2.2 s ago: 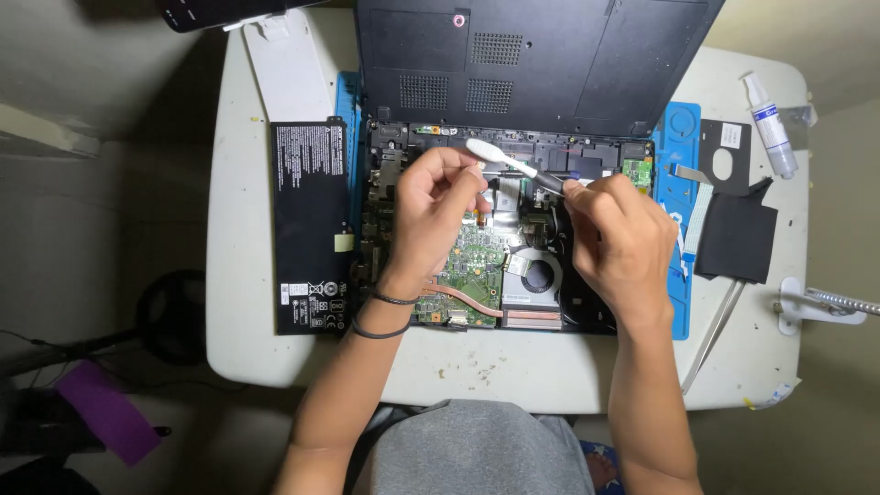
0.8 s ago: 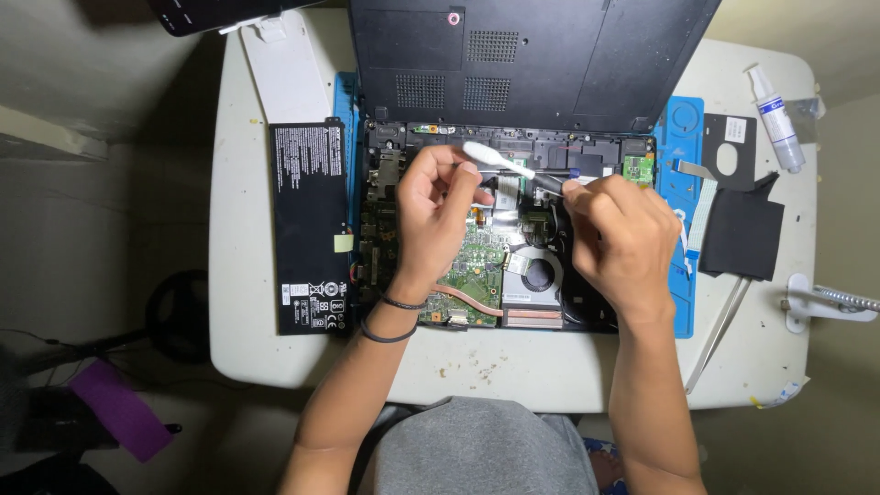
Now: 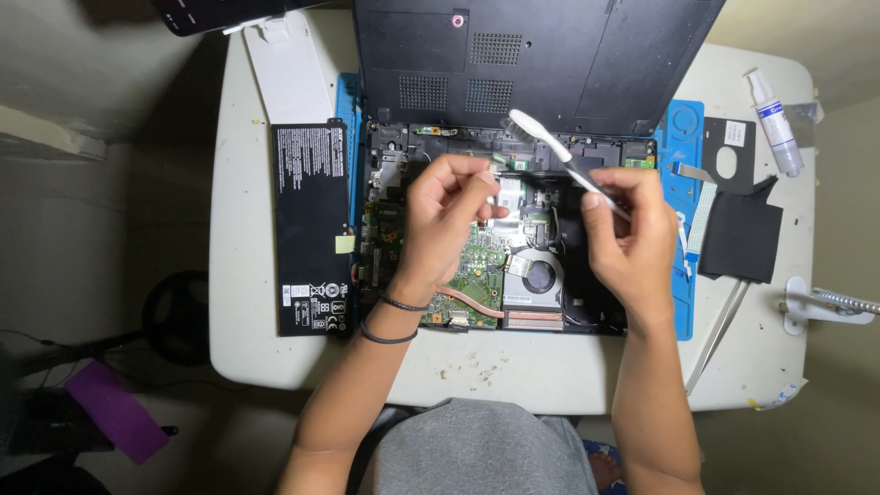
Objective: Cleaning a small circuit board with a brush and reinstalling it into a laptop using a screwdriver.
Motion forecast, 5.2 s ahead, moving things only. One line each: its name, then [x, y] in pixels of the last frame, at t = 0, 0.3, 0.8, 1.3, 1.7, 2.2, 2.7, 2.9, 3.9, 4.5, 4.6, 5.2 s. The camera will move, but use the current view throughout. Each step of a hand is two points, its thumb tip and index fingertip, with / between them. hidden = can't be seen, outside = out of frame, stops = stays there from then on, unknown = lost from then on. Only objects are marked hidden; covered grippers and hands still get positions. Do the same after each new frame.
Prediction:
white and grey toothbrush: [573, 170] [539, 178] [555, 177] [556, 190] [600, 180] [558, 200] [564, 195] [554, 202] [574, 193] [555, 187] [556, 186] [566, 196]
small green circuit board: [492, 170] [534, 205] [527, 202] [483, 173] [492, 173] [503, 174] [486, 179] [496, 171] [496, 177] [516, 188] [525, 191] [608, 256]
left hand: [491, 176]/[494, 165] [539, 224]/[537, 217] [532, 211]/[530, 218] [481, 171]/[496, 175] [482, 172]/[493, 180] [495, 181]/[513, 179] [489, 176]/[512, 160] [491, 178]/[517, 161] [492, 179]/[505, 175] [508, 186]/[516, 189] [517, 192]/[525, 193] [599, 253]/[601, 248]
right hand: [594, 193]/[594, 184] [539, 204]/[538, 201] [539, 209]/[545, 203] [575, 201]/[571, 190] [627, 190]/[621, 191] [574, 206]/[578, 205] [588, 204]/[588, 206] [574, 211]/[577, 210] [600, 197]/[602, 200] [568, 193]/[568, 184] [570, 193]/[572, 184] [609, 263]/[608, 241]

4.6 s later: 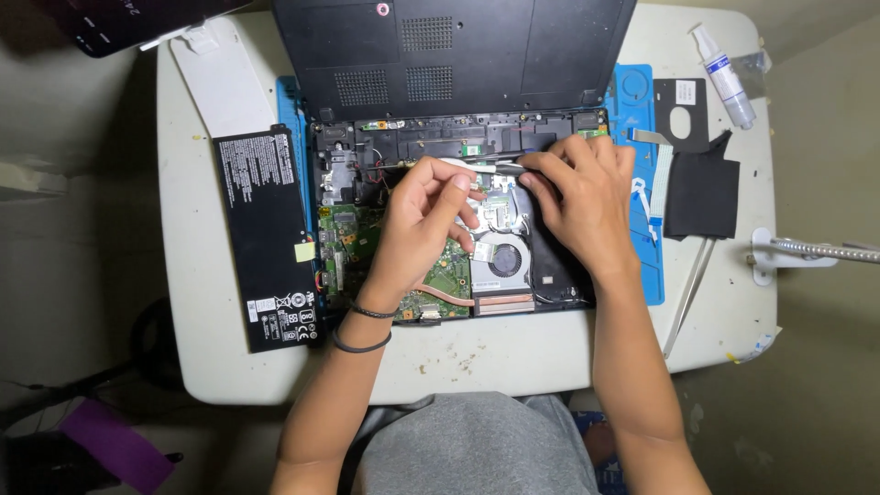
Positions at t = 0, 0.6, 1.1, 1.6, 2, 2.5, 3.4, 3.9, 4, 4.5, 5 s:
small green circuit board: [472, 177] [565, 233] [564, 236] [565, 245] [571, 258] hidden hidden [568, 291] [568, 291] [574, 273] [577, 246]
left hand: [463, 179]/[473, 179] [554, 231]/[556, 225] [553, 240]/[556, 218] [549, 246]/[557, 237] [559, 265]/[561, 255] [563, 282]/[559, 289] [549, 277]/[554, 286] [549, 291]/[551, 290] [548, 292]/[549, 292] [563, 267]/[557, 274] [563, 263]/[564, 242]
right hand: [522, 173]/[522, 164] [568, 239]/[564, 217] [567, 244]/[565, 233] [568, 241]/[573, 243] [574, 252]/[585, 260] [577, 242]/[587, 248] [573, 249]/[582, 251] [578, 297]/[591, 288] [580, 298]/[593, 289] [582, 280]/[588, 277] [586, 246]/[585, 230]

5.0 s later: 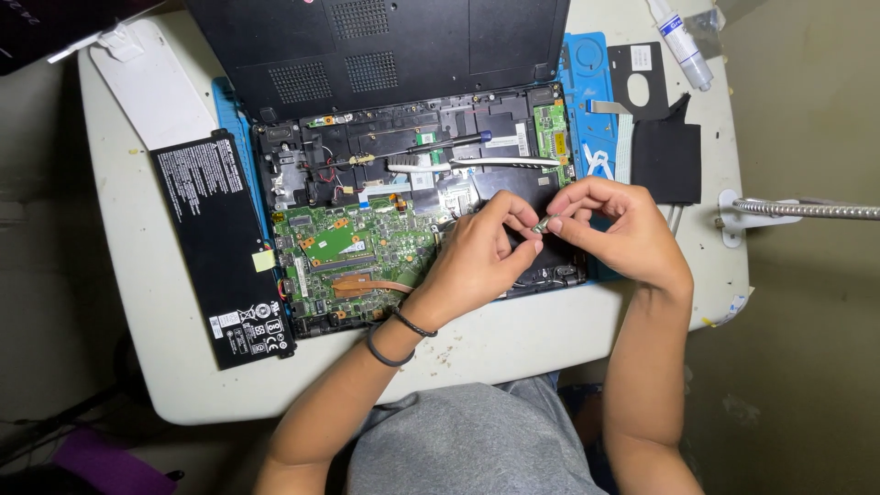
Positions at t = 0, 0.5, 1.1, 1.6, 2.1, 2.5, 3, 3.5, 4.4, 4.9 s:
small green circuit board: [542, 227] [540, 266] [537, 274] [538, 272] [538, 273] [537, 274] [542, 273] [541, 274] stops
left hand: [529, 246]/[528, 224] [526, 255]/[513, 275] [521, 269]/[517, 277] [520, 265]/[526, 270] [522, 268]/[521, 272] [521, 273]/[520, 276] [519, 275]/[525, 273] [525, 275]/[527, 269] [391, 181]/[398, 179] [364, 165]/[356, 130]
right hand: [552, 226]/[549, 209] [546, 268]/[555, 262] [550, 276]/[564, 277] [554, 276]/[566, 274] [553, 277]/[561, 270] [551, 279]/[563, 275] [555, 275]/[567, 274] [542, 232]/[542, 227] [459, 134]/[464, 131] [493, 131]/[502, 126]

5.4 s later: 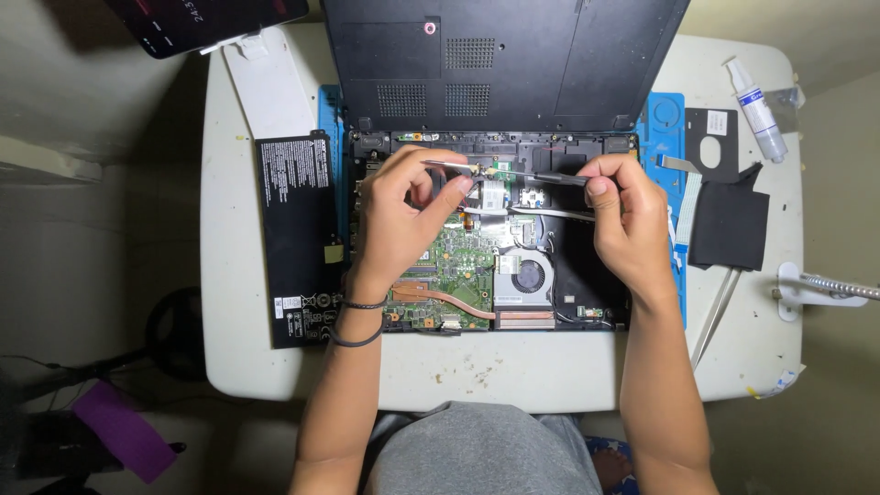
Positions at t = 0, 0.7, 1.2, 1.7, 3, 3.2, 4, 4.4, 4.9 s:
black screwdriver with blue cap: [517, 173] [519, 176] [542, 183] [554, 190] [572, 199] [572, 202] [580, 200] stops
left hand: [461, 180]/[459, 161] [452, 183]/[451, 123] [472, 183]/[479, 168] [470, 187]/[482, 178] [489, 202]/[493, 192] [493, 204]/[498, 202] [488, 194]/[495, 194] [491, 208]/[494, 198] [490, 212]/[499, 201]
right hand: [596, 174]/[581, 180] [599, 178]/[587, 181] [606, 184]/[601, 177] [610, 191]/[616, 184] [619, 199]/[632, 194] [619, 198]/[631, 195] [628, 193]/[637, 192] stops

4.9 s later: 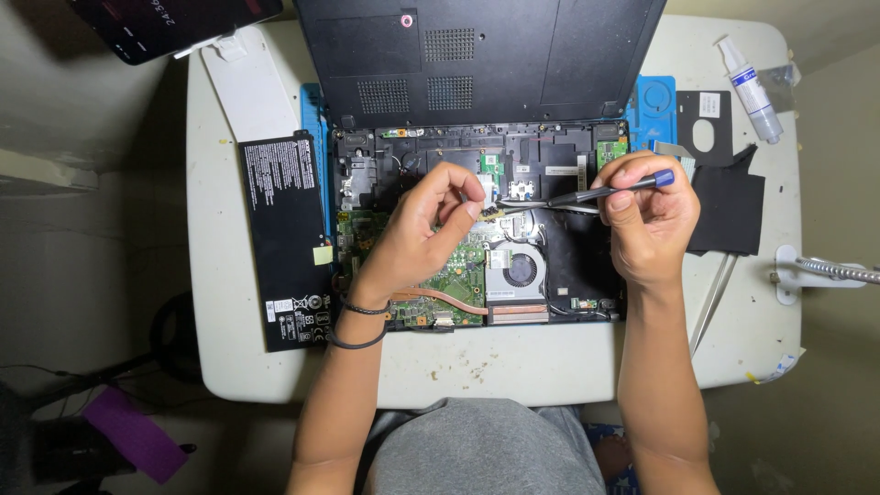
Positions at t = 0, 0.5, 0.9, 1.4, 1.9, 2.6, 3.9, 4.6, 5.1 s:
black screwdriver with blue cap: [568, 198] [582, 186] [582, 182] [592, 178] [664, 212] [651, 276] [651, 293] stops
left hand: [475, 208]/[483, 197] [435, 171]/[425, 166] [447, 176]/[433, 171] [459, 181]/[448, 183] [491, 218]/[505, 211] [573, 312]/[573, 305] [576, 308]/[571, 302] stops
right hand: [615, 186]/[623, 186] [651, 182]/[655, 181] [648, 183]/[655, 182] [657, 178]/[662, 173] [724, 192]/[750, 150] [674, 268]/[678, 259] [683, 300]/[684, 304] [689, 298]/[688, 301] [684, 302]/[686, 309]

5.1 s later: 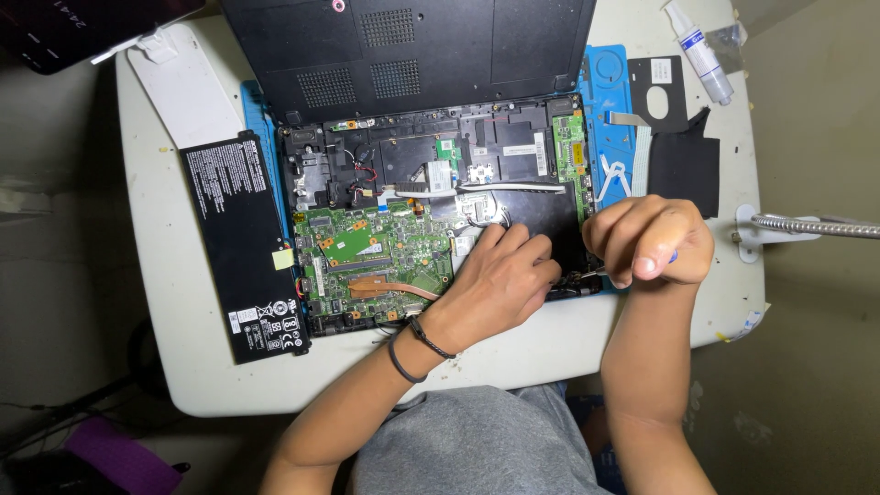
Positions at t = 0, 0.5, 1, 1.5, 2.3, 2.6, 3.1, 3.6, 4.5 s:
black screwdriver with blue cap: [612, 267] [604, 269] [614, 251] [611, 263] [602, 261] [597, 259] [626, 217] [590, 162] [427, 159]
left hand: [544, 281]/[541, 283] [544, 282]/[540, 282] [545, 284]/[539, 282] [545, 283]/[540, 282] [545, 285]/[541, 281] [544, 285]/[542, 280] [543, 284]/[536, 277] [512, 220]/[515, 203] [369, 175]/[377, 167]
right hand: [643, 270]/[645, 277] [602, 285]/[632, 264] [646, 266]/[645, 253] [634, 280]/[638, 267] [622, 269]/[624, 252] [606, 267]/[609, 250] [683, 178]/[697, 155] [657, 129]/[673, 110] [512, 199]/[515, 176]

